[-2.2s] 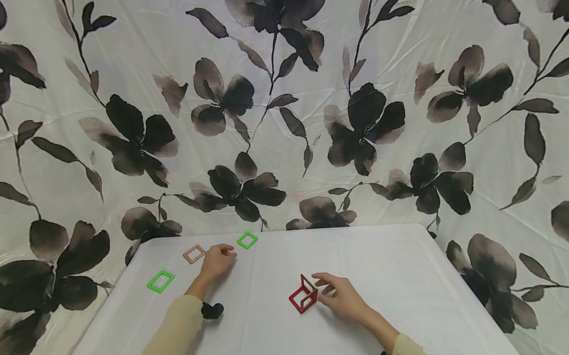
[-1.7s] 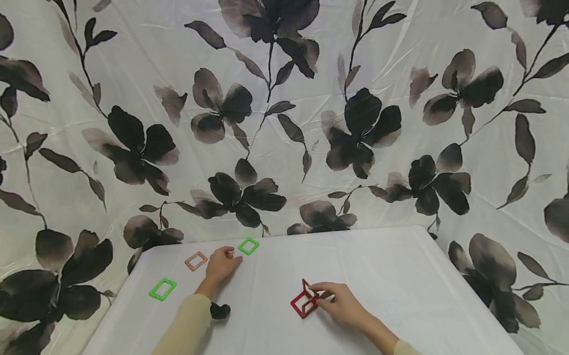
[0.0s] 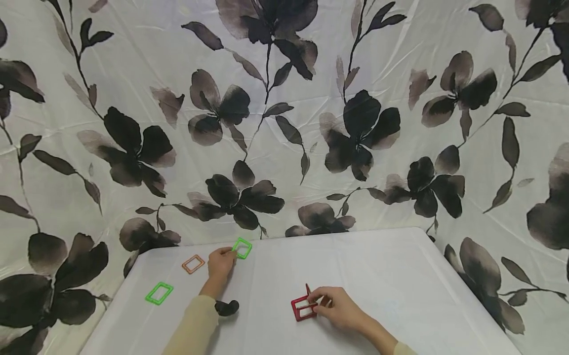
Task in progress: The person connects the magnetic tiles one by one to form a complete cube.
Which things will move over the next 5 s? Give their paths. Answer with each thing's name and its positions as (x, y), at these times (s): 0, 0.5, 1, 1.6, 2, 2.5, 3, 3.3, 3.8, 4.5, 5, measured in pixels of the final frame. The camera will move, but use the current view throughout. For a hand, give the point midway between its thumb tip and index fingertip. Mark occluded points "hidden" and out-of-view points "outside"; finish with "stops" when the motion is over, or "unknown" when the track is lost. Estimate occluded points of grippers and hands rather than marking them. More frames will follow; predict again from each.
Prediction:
green square magnetic tile: (242, 248) (250, 257) (258, 269) (275, 280) (283, 286) (290, 290) (294, 291) (296, 292) stops
left hand: (228, 249) (234, 254) (243, 266) (259, 276) (267, 281) (274, 284) (278, 286) (279, 286) stops

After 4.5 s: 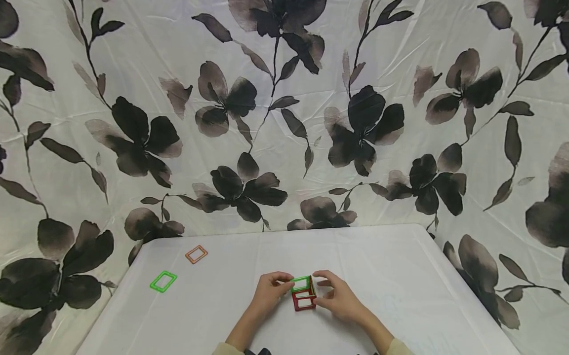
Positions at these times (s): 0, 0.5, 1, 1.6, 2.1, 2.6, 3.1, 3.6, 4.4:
left hand: (286, 279) (286, 278) (288, 295) (288, 300) (288, 300) (278, 298) (242, 288) (194, 280) (150, 281)

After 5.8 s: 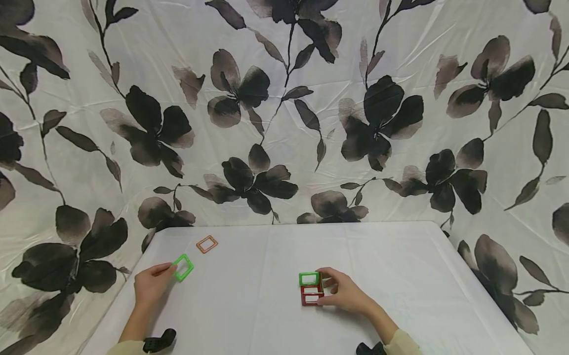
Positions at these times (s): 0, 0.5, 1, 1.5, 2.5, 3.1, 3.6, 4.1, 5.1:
green square magnetic tile: (182, 267) (192, 271) (192, 275) (204, 276) (258, 284) (271, 288) (285, 288) (293, 287) (299, 287)
left hand: (167, 264) (185, 264) (189, 267) (201, 267) (254, 275) (267, 279) (279, 279) (289, 280) (295, 280)

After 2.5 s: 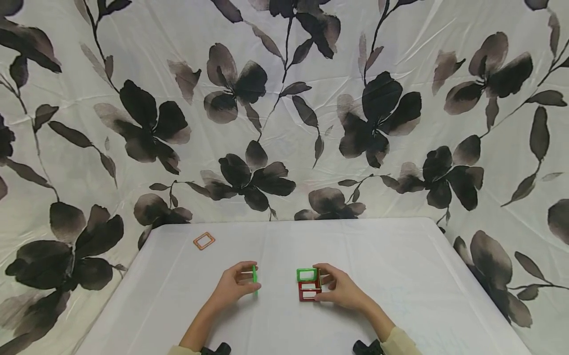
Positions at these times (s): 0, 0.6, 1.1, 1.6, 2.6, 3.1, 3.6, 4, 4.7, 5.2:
green square magnetic tile: (255, 281) (269, 285) (282, 285) (291, 284) (297, 284) stops
left hand: (252, 272) (264, 276) (277, 276) (286, 277) (293, 277) (292, 278) (292, 280) (293, 280) (291, 279) (262, 268)

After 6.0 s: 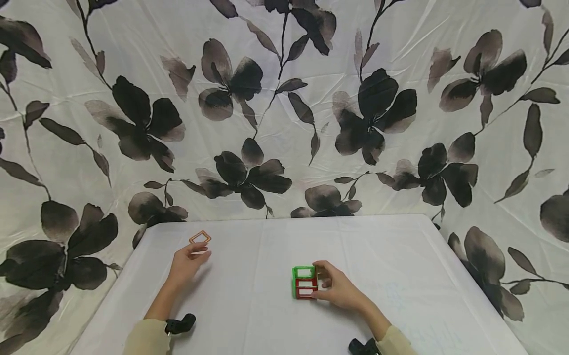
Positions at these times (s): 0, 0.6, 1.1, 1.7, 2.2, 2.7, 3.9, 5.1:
orange square magnetic tile: (200, 239) (200, 239) (200, 240) (200, 240) (203, 240) (218, 242) (257, 253) (286, 263)
left hand: (202, 246) (181, 242) (185, 242) (188, 243) (192, 243) (207, 242) (245, 253) (274, 263)

